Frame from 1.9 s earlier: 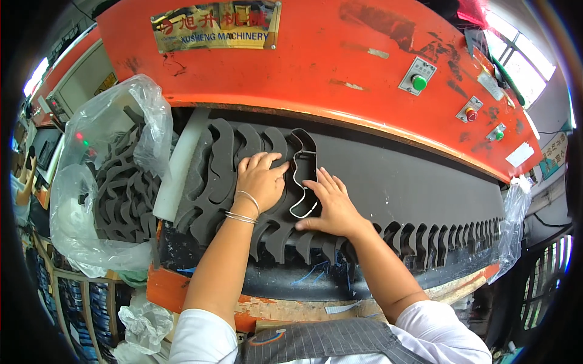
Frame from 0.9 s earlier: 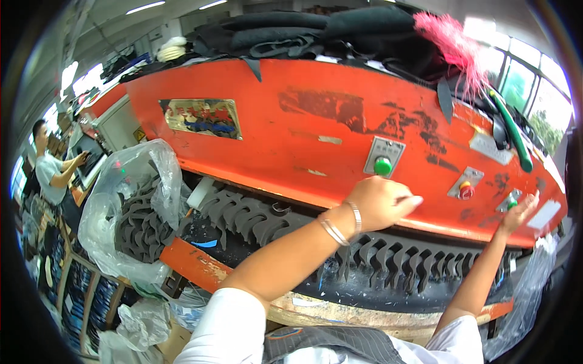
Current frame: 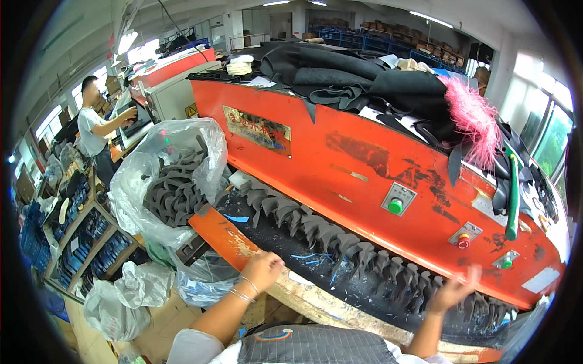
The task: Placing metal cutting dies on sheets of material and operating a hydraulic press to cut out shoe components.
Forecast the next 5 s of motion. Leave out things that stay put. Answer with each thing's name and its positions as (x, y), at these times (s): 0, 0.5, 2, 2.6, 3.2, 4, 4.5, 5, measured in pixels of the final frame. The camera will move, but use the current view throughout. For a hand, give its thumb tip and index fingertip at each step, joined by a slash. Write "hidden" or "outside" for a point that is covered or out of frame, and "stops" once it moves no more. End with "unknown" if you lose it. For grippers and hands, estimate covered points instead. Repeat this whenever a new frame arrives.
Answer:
wavy metal cutting die: hidden hidden (293, 239) (311, 246) (307, 242) hidden hidden hidden
left hand: (282, 264)/(279, 265) (306, 294)/(300, 293) (288, 253)/(286, 243) (294, 240)/(303, 236) (295, 238)/(304, 232) (422, 219)/(407, 227) (337, 310)/(325, 312) (309, 320)/(301, 321)
right hand: (459, 274)/(473, 267) (319, 322)/(329, 308) (297, 247)/(301, 248) (310, 263)/(311, 254) (289, 277)/(311, 251) (527, 248)/(534, 246) (518, 253)/(525, 249) unknown

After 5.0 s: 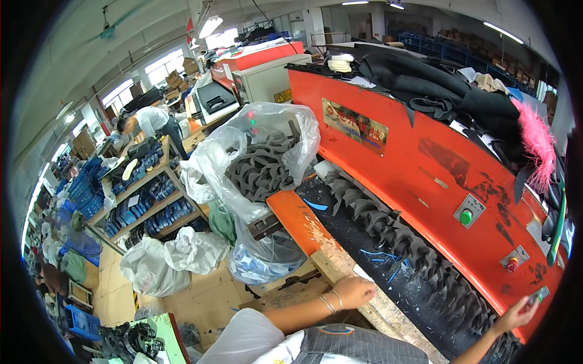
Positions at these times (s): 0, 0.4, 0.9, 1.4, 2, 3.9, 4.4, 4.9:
left hand: (373, 292)/(367, 292) (376, 299)/(368, 298) (366, 309)/(360, 305) (355, 302)/(350, 298) (365, 270)/(369, 259) (480, 244)/(469, 244) (391, 290)/(387, 288) (392, 287)/(391, 282)

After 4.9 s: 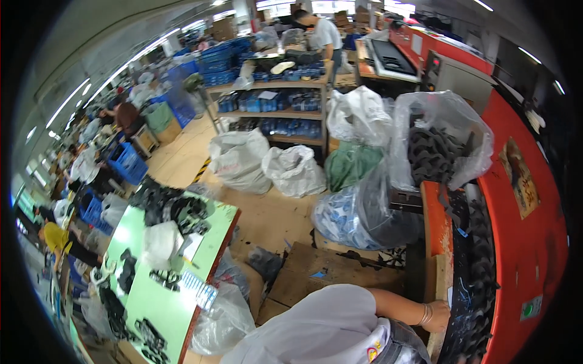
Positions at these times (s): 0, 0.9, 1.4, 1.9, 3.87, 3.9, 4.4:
wavy metal cutting die: hidden (493, 285) (476, 288) (504, 305) hidden hidden hidden
left hand: (437, 328)/(438, 323) (411, 331)/(406, 321) (455, 299)/(457, 292) (465, 305)/(466, 300) (435, 352)/(430, 348) (432, 351)/(427, 346) (419, 344)/(415, 339)
right hand: (466, 355)/(472, 358) outside (464, 300)/(468, 298) (490, 315)/(493, 312) unknown

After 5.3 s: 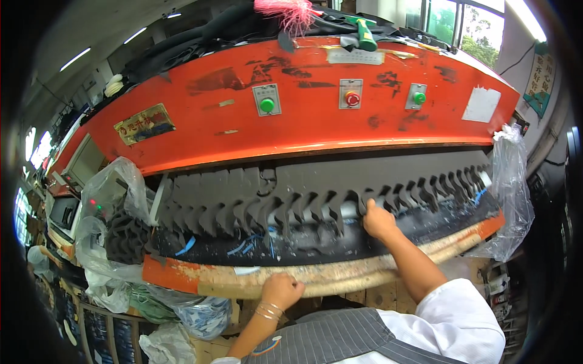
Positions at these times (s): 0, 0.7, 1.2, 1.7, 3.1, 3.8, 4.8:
wavy metal cutting die: (267, 180) (271, 204) (286, 181) (289, 195) hidden hidden (290, 178)
left hand: (300, 284)/(294, 286) (264, 218)/(257, 220) (274, 215)/(271, 212) (272, 202)/(279, 189) (329, 210)/(322, 222) (325, 277)/(321, 279) (325, 278)/(316, 278)
right hand: (369, 217)/(373, 209) (271, 215)/(275, 210) (294, 198)/(290, 196) (286, 239)/(294, 201) (444, 95)/(451, 87) (410, 153)/(409, 167) (383, 221)/(385, 220)

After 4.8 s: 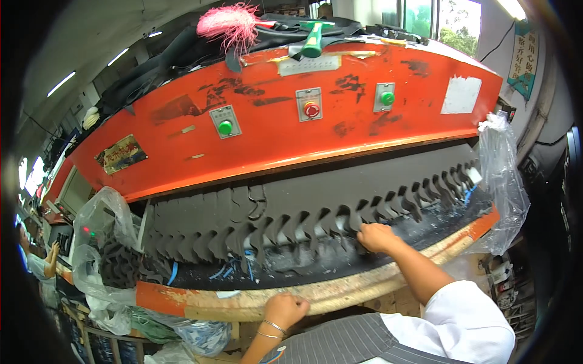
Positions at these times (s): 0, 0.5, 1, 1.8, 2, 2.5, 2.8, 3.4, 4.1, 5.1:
wavy metal cutting die: (257, 202) (250, 206) (271, 182) (271, 199) (271, 193) (268, 169) hidden hidden hidden (276, 213)
left hand: (307, 301)/(299, 303) (258, 238)/(253, 237) (273, 225)/(267, 224) (261, 204)/(265, 193) (259, 195)/(263, 184) (233, 127)/(233, 133) (265, 172)/(258, 182) (311, 250)/(308, 253) (309, 248)/(303, 253) (285, 244)/(280, 245)
right hand: (361, 234)/(364, 233) (256, 222)/(255, 213) (282, 195)/(277, 194) (278, 232)/(281, 203) (275, 221)/(278, 191) (401, 82)/(414, 70) (399, 82)/(410, 73) (379, 122)/(387, 104) (343, 259)/(345, 241) (288, 229)/(287, 222)

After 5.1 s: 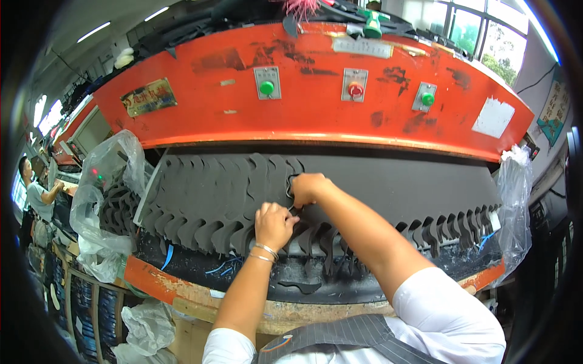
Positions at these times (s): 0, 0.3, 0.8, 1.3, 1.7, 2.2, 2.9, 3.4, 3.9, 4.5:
wavy metal cutting die: (293, 185) (306, 173) (370, 189) (377, 194) (377, 194) (377, 194) (377, 194) (366, 198) (320, 187) (316, 177)
dark gray foam sheet: (314, 196) (314, 196) (314, 196) (376, 186) (375, 184) (355, 175) (337, 203) (323, 196) stops
left hand: (295, 220)/(290, 220) (303, 213)/(295, 202) (289, 217)/(284, 206) (311, 238)/(317, 234) (294, 215)/(287, 210) (285, 188)/(279, 193) (293, 231)/(296, 241) (304, 185)/(306, 170) (300, 198)/(304, 183) (300, 191)/(303, 176)
right hand: (301, 206)/(302, 198) (313, 190)/(305, 189) (358, 204)/(356, 187) (463, 192)/(459, 203) (471, 181)/(460, 188) (459, 192)/(455, 193) (471, 206)/(465, 213) (349, 245)/(366, 204) (312, 230)/(323, 196) (309, 221)/(318, 184)

